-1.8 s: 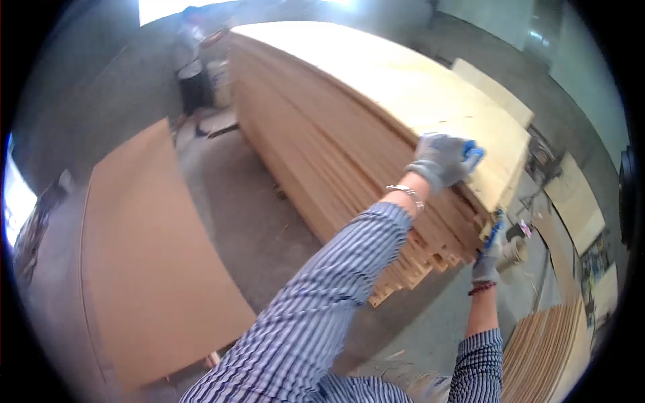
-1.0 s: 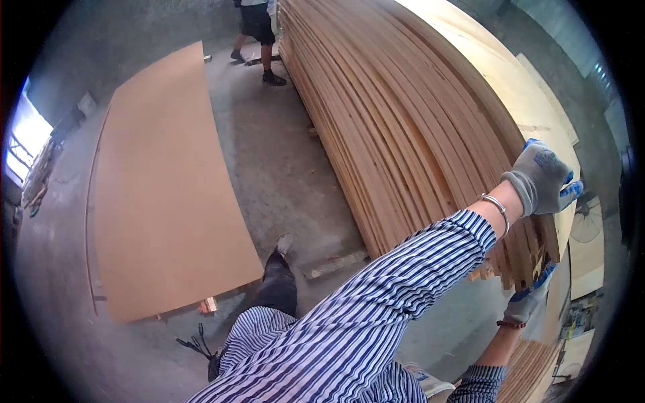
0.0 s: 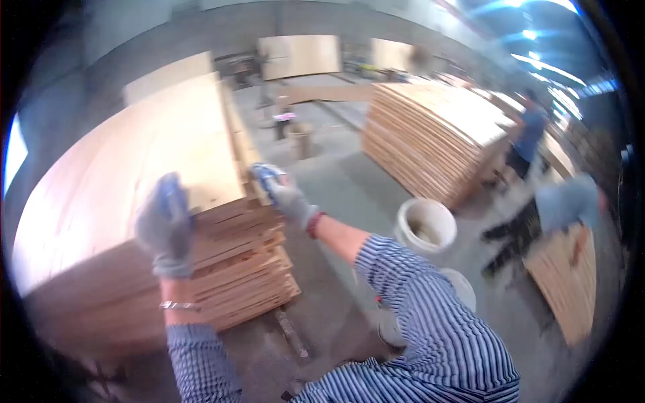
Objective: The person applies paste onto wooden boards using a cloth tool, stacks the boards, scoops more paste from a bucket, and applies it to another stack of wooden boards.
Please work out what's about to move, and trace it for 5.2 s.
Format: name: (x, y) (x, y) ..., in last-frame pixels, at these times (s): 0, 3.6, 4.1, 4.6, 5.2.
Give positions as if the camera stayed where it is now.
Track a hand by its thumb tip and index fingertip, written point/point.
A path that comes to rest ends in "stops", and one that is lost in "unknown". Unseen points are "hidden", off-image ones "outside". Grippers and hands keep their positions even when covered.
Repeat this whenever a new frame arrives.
large pale plywood board: (126, 166) hidden hidden hidden (94, 376)
metal scraper with putty lump: hidden hidden hidden (475, 269) (421, 231)

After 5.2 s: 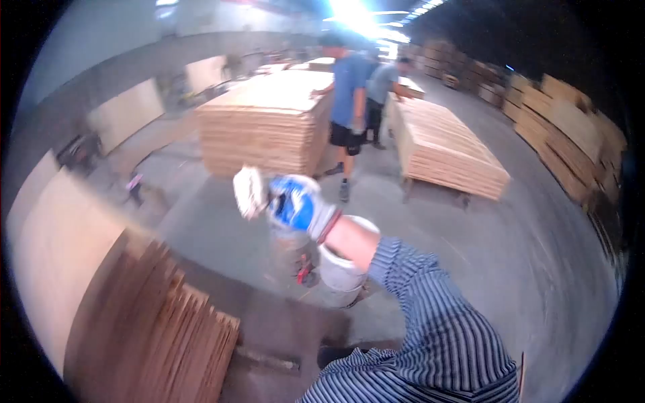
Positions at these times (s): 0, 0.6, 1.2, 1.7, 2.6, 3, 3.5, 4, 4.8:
metal scraper with putty lump: (256, 193) (40, 176) (97, 236) (151, 289) (91, 284) (103, 335) outside (184, 306) hidden
right hand: (271, 185)/(263, 179) (43, 156)/(38, 160) (84, 226)/(84, 223) (153, 282)/(140, 284) (72, 258)/(72, 251) (105, 335)/(94, 339) outside (145, 275)/(145, 280) unknown

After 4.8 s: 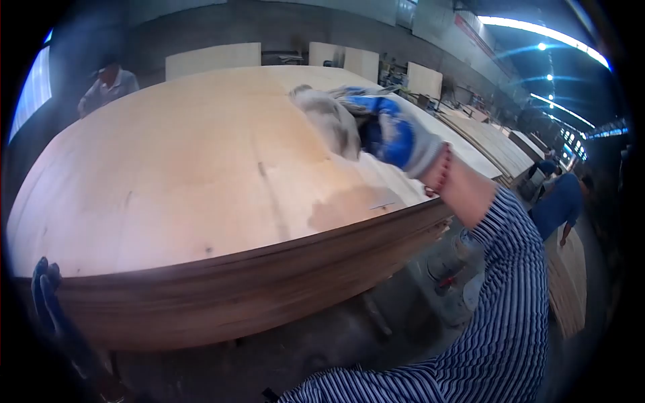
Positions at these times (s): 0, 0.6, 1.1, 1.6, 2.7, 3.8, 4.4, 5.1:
metal scraper with putty lump: (338, 114) (191, 224) (155, 157) (52, 245) (124, 137) (79, 181) hidden hidden
right hand: (347, 101)/(335, 108) (191, 216)/(179, 196) (151, 150)/(149, 144) (42, 228)/(44, 206) (122, 138)/(125, 130) (74, 171)/(77, 166) unknown

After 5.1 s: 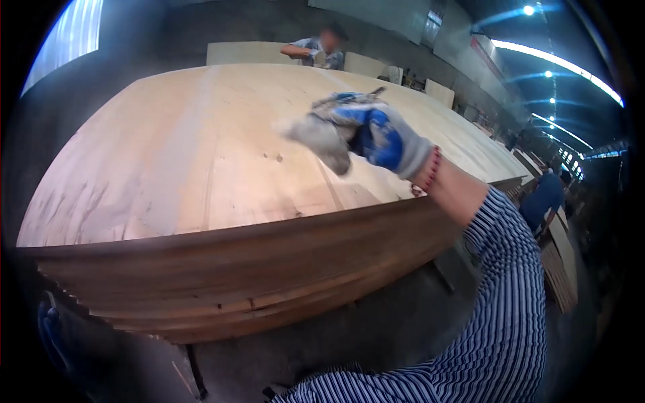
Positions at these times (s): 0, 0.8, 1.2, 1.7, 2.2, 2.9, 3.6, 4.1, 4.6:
metal scraper with putty lump: (331, 126) (166, 176) (113, 129) (62, 202) (94, 147) (82, 130) (47, 173) (116, 135) (78, 275)
right hand: (340, 114)/(320, 106) (171, 148)/(168, 132) (115, 113)/(111, 116) (61, 206)/(62, 193) (91, 131)/(93, 129) (79, 124)/(84, 119) (44, 164)/(50, 152) (111, 132)/(121, 119) (77, 269)/(83, 260)

